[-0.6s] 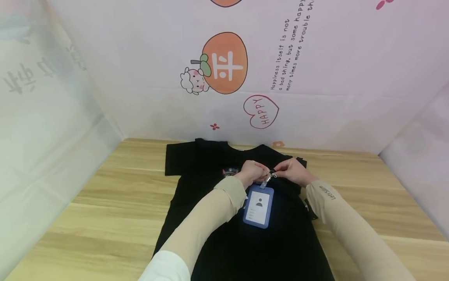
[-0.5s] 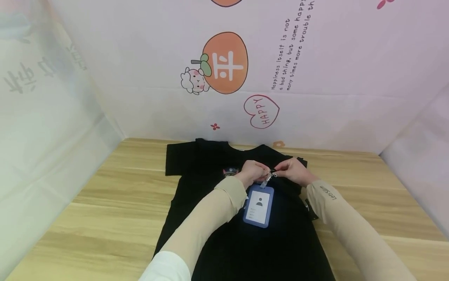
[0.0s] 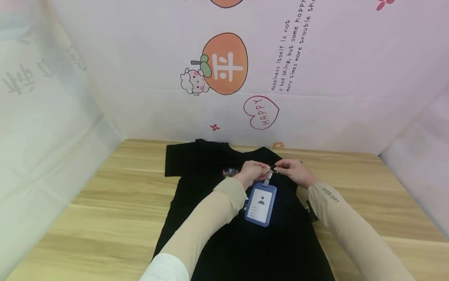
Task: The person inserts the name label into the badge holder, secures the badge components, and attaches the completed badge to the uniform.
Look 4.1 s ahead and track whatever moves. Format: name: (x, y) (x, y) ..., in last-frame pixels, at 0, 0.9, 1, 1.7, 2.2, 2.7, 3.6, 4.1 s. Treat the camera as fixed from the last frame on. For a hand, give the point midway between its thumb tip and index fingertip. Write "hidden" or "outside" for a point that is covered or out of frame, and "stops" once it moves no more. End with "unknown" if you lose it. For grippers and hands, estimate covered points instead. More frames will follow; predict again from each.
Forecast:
blue badge holder with metal clip: (260, 205) (260, 204) (261, 204) (261, 205) (262, 206) (262, 205) (267, 202) (281, 202)

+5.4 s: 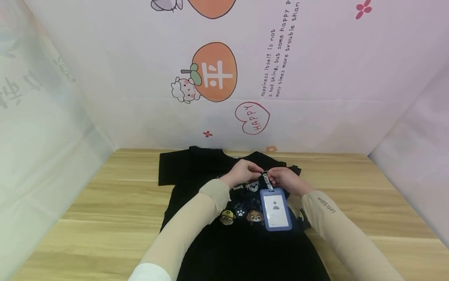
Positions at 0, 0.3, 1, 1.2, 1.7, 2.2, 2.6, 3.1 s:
left hand: (266, 174) (258, 170) (204, 172) (191, 179) (182, 186) (183, 186) stops
right hand: (273, 176) (275, 178) (286, 182) (286, 184) (284, 185) (292, 185) (309, 186) (315, 181)

